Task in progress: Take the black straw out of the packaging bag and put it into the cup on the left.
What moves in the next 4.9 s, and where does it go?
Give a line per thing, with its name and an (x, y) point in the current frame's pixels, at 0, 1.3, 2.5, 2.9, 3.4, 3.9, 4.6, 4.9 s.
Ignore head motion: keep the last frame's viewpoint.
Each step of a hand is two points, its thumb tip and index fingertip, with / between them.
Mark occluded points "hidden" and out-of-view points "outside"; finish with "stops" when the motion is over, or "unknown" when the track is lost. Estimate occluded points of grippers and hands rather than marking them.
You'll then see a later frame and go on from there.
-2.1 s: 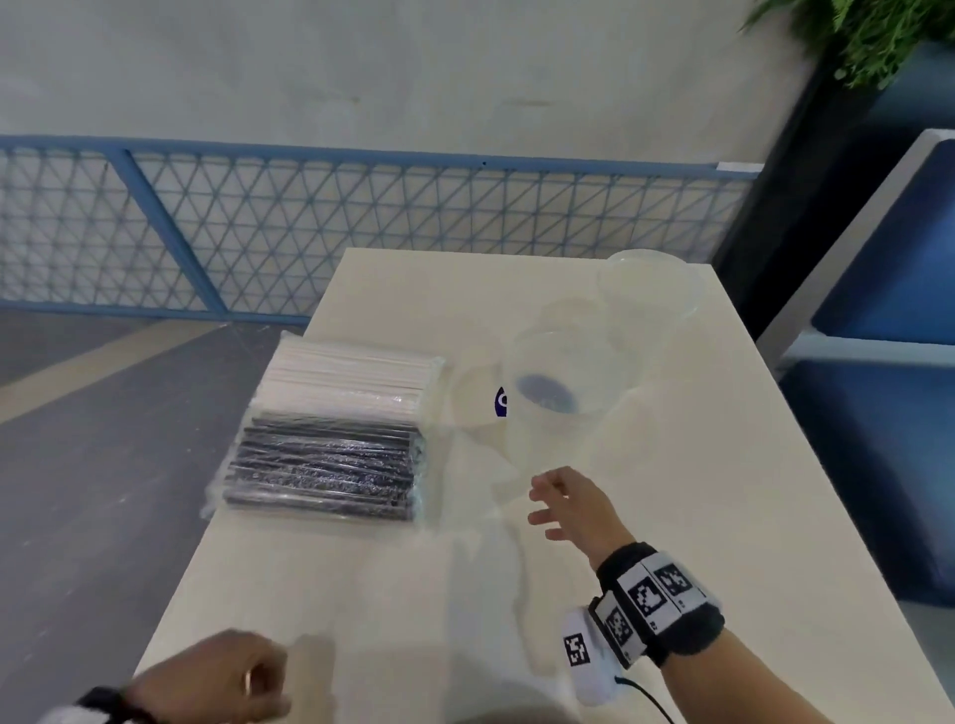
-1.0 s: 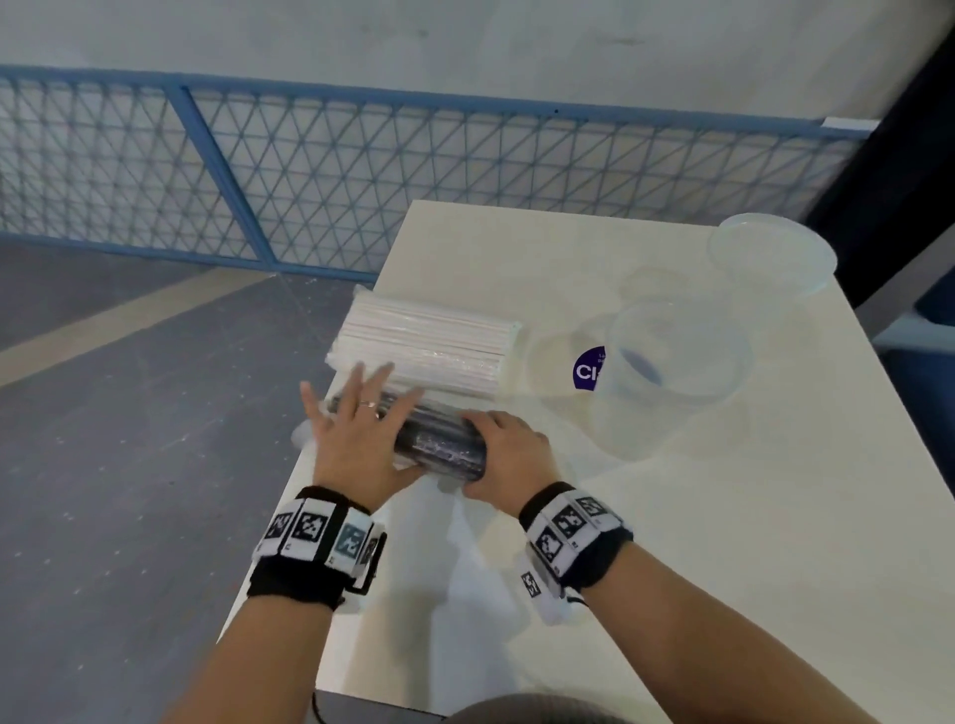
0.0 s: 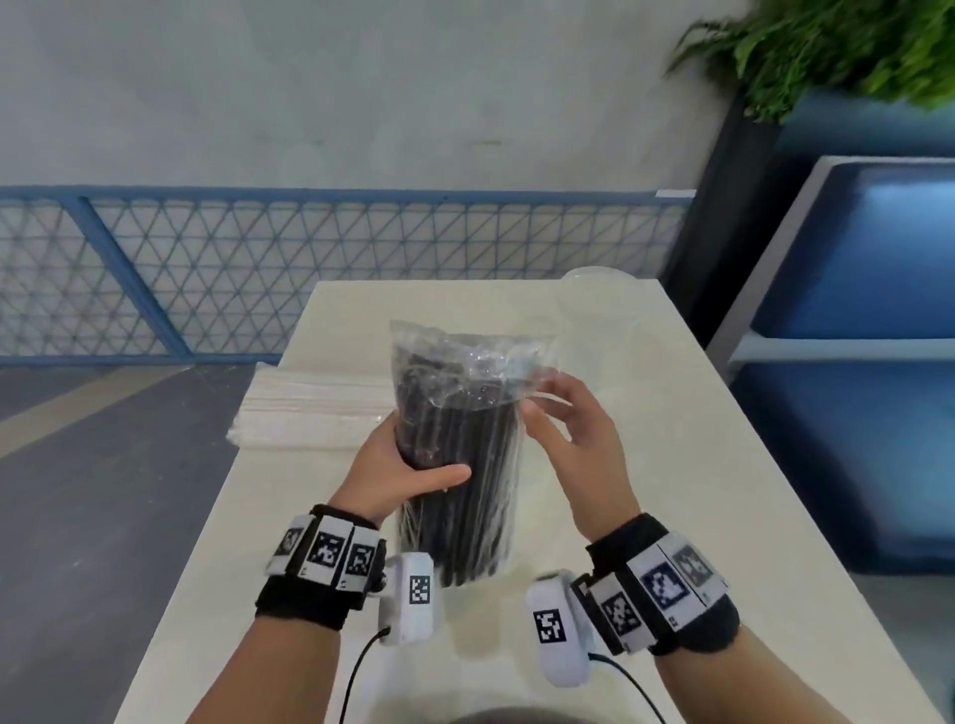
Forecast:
clear plastic bag of black straws: (460, 452) (456, 438) (467, 442) (463, 443) (460, 436) (456, 433) (442, 427) (406, 422)
bunch of wrapped black straws: hidden hidden hidden (525, 335) (539, 324) (561, 285) (636, 252) (704, 230)
left hand: (470, 477)/(441, 420) (465, 476)/(440, 416) (488, 482)/(461, 408) (476, 475)/(454, 413) (481, 469)/(457, 393) (473, 459)/(449, 393) (447, 447)/(425, 405) (421, 431)/(398, 404)
right hand: (524, 401)/(533, 377) (549, 314)/(544, 284) (495, 401)/(485, 398) (540, 304)/(534, 301) (474, 354)/(493, 341) (505, 308)/(513, 297) (599, 246)/(604, 246) (669, 219)/(670, 219)

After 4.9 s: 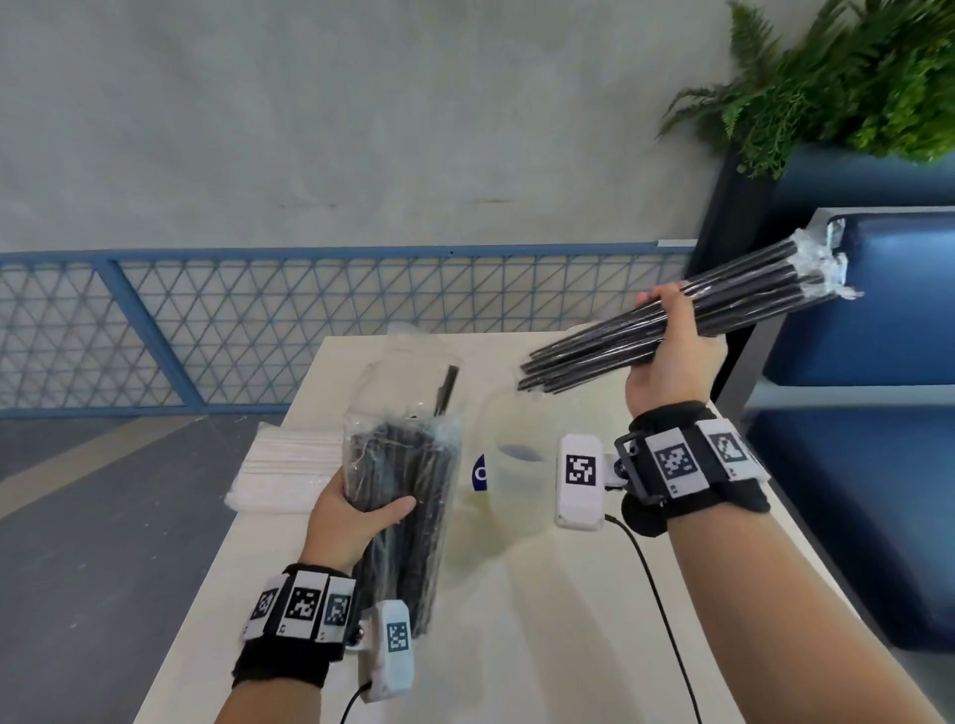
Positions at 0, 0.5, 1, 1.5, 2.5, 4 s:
clear plastic bag of black straws: (401, 490) (433, 480) (431, 494) (433, 500) (439, 508) (451, 499)
bunch of wrapped black straws: (679, 318) (543, 423) (562, 415) stops
bunch of wrapped black straws: hidden hidden hidden hidden (460, 472) (515, 404)
left hand: (414, 502)/(390, 474) (447, 506)/(419, 472) (456, 533)/(421, 466) (454, 523)/(413, 458) (462, 541)/(435, 478) (459, 523)/(440, 482)
right hand: (655, 290)/(655, 291) (535, 379)/(563, 356) (465, 438)/(486, 398) (455, 457)/(459, 466) (424, 499)/(439, 431) (484, 391)/(494, 374)

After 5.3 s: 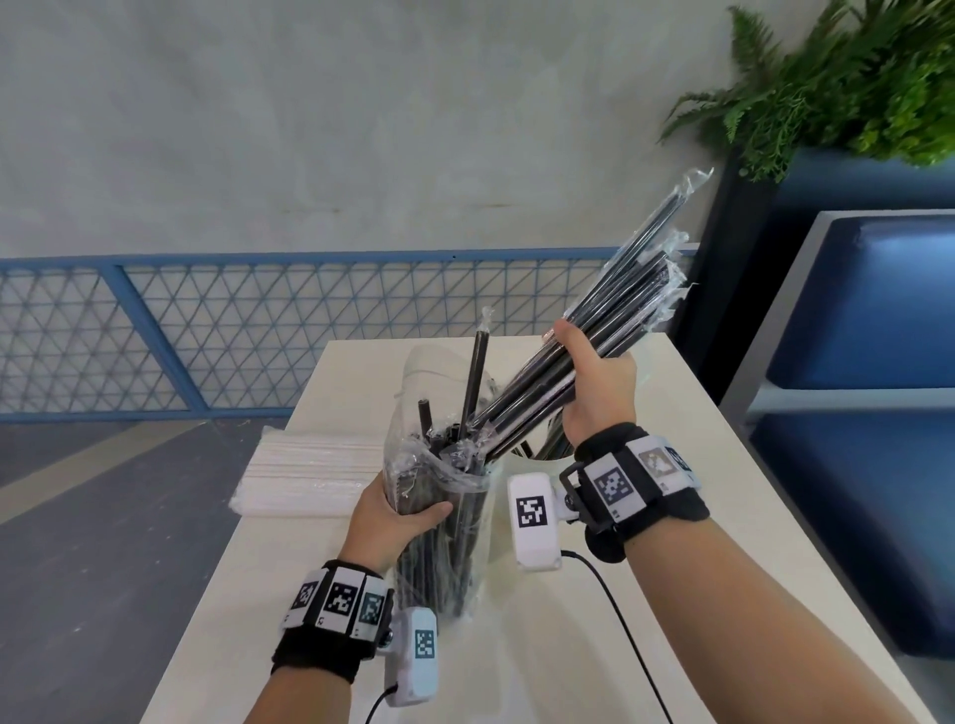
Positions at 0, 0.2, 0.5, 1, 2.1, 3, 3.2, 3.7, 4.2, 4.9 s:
clear plastic bag of black straws: (440, 493) (439, 491) (434, 490) (431, 484) (441, 492) (441, 498) (438, 497) (441, 499) (441, 496) (421, 488)
bunch of wrapped black straws: (585, 343) (600, 336) (614, 314) (588, 335) (548, 400) (548, 400) (548, 400) (548, 400) (548, 400) hidden
bunch of wrapped black straws: hidden hidden hidden hidden (465, 448) (473, 453) (482, 435) (515, 401) (521, 393) (620, 341)
left hand: (449, 506)/(427, 477) (445, 504)/(425, 478) (440, 502)/(422, 474) (439, 491)/(419, 466) (458, 497)/(431, 459) (449, 510)/(440, 478) (444, 506)/(434, 480) (448, 506)/(435, 485) (450, 505)/(438, 487) (430, 486)/(412, 481)
right hand: (551, 326)/(572, 328) (561, 318)/(575, 320) (576, 294)/(593, 295) (550, 326)/(579, 316) (453, 463)/(473, 427) (438, 468)/(448, 458) (434, 430)/(446, 426) (477, 389)/(484, 382) (479, 394)/(481, 381) (603, 302)/(607, 306)

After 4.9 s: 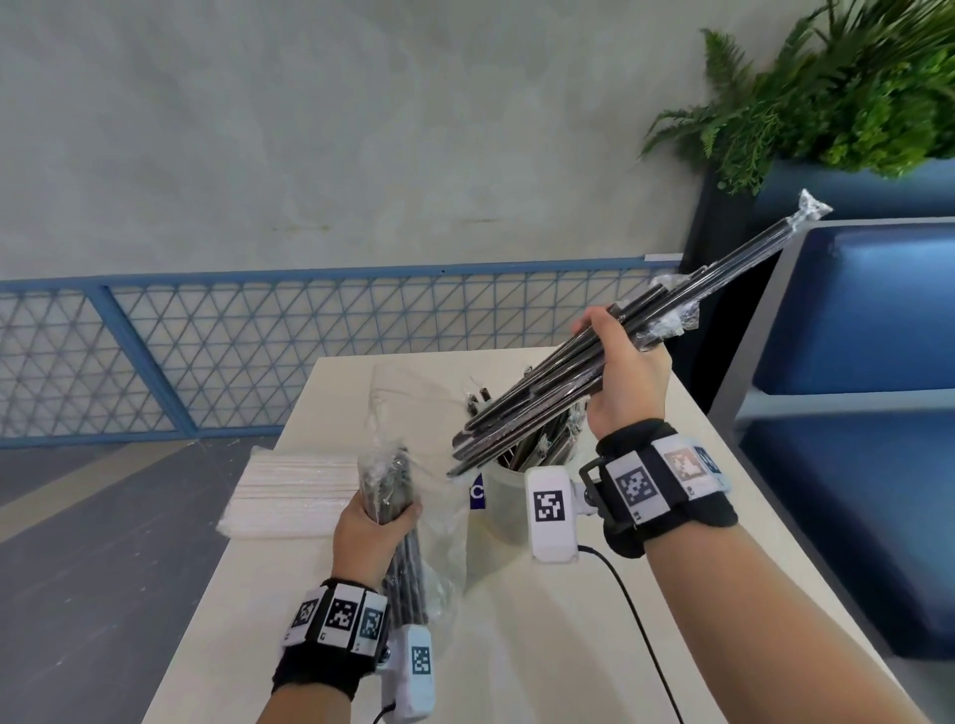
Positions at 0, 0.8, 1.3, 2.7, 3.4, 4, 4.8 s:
clear plastic bag of black straws: (412, 505) (412, 490) (416, 491) (430, 491) (436, 491) (447, 500) (450, 506)
bunch of wrapped black straws: (604, 354) (548, 381) (544, 395) (533, 416) (526, 417) hidden hidden
bunch of wrapped black straws: (397, 530) (400, 526) (404, 532) (414, 528) (420, 535) (439, 516) (501, 444)
left hand: (421, 503)/(403, 498) (416, 486)/(397, 482) (426, 493)/(406, 493) (437, 495)/(421, 486) (441, 498)/(426, 484) (469, 567)/(443, 468) (463, 530)/(452, 497)
right hand: (586, 316)/(591, 320) (516, 369)/(529, 368) (520, 374)/(572, 317) (527, 375)/(533, 357) (526, 394)/(517, 379) (408, 537)/(422, 484) (481, 389)/(497, 383)

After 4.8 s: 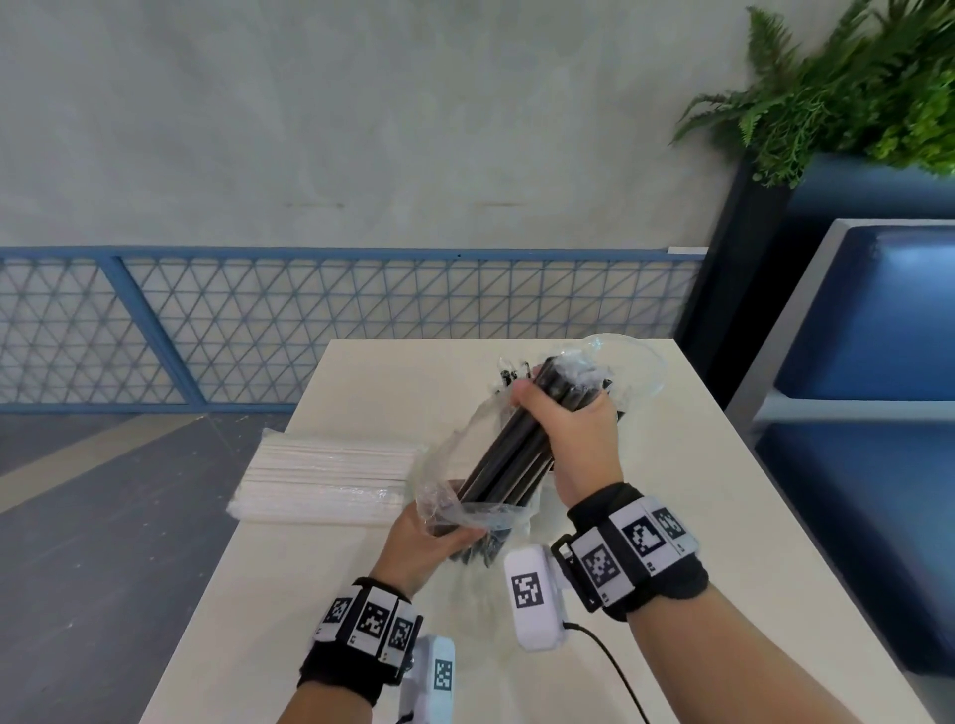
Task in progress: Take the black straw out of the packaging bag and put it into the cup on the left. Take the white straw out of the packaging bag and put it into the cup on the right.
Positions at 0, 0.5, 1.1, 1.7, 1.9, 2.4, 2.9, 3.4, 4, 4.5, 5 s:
clear plastic bag of black straws: (467, 505) (442, 519) (424, 502) (418, 518) (428, 510) (504, 572) (565, 566) (592, 599) (603, 659) (626, 639) (575, 651)
bunch of wrapped black straws: (525, 445) (599, 378) (558, 411) (545, 423) stops
left hand: (480, 530)/(470, 495) (417, 512)/(442, 520) (390, 494)/(416, 500) (379, 487)/(408, 499) (374, 505)/(415, 507) (461, 541)/(425, 499) (512, 586)/(505, 574) (501, 563)/(505, 588) (636, 721)/(599, 600) (604, 723)/(574, 579) (576, 567)/(507, 472)
right hand: (509, 387)/(526, 380) (630, 305)/(635, 307) (537, 371)/(559, 367) (558, 453)/(604, 412) (548, 536)/(570, 510) (583, 588)/(582, 566) (660, 576)/(675, 512) (673, 636)/(659, 597) (623, 667)/(640, 585) (654, 695)/(681, 584) (628, 624)/(676, 528)

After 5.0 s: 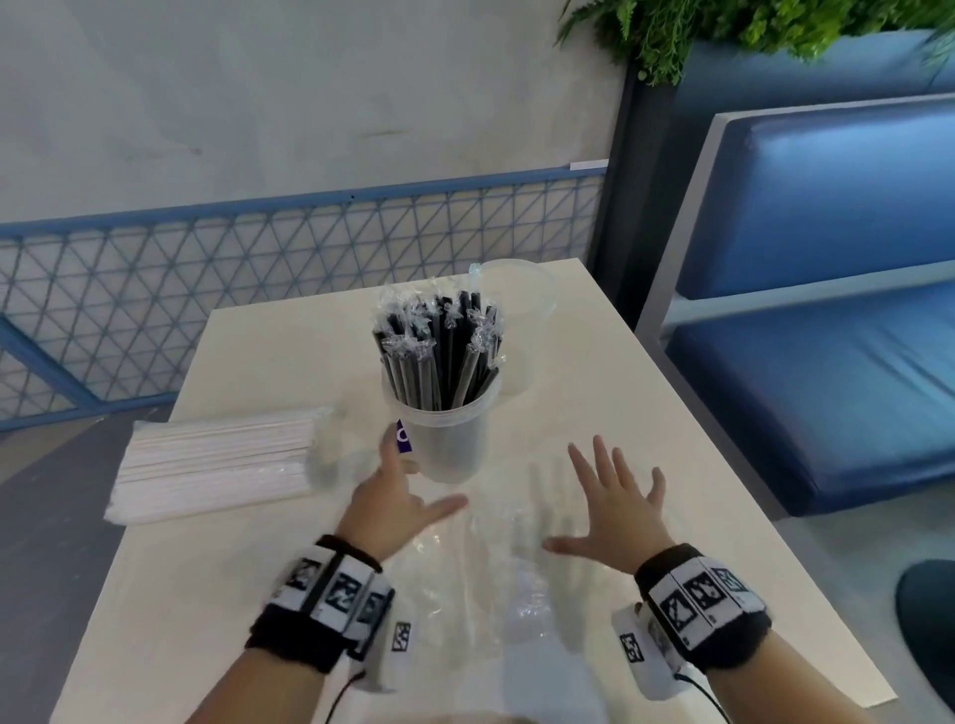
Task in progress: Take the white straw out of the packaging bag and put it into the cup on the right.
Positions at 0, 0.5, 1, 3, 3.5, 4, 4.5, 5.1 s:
bunch of wrapped black straws: (433, 358) (426, 351) (418, 325) (424, 349) stops
empty translucent plastic cup: (518, 316) (518, 316) (518, 316) hidden hidden (552, 393) stops
clear plastic bag of white straws: (222, 463) (222, 463) (222, 463) (222, 463) (222, 463) (222, 463) (244, 460) (244, 440)
left hand: (474, 499)/(401, 420) (435, 409)/(411, 343) (432, 333)/(402, 277) unknown
right hand: (531, 540)/(574, 441) (413, 397)/(474, 273) (416, 314)/(438, 252) unknown

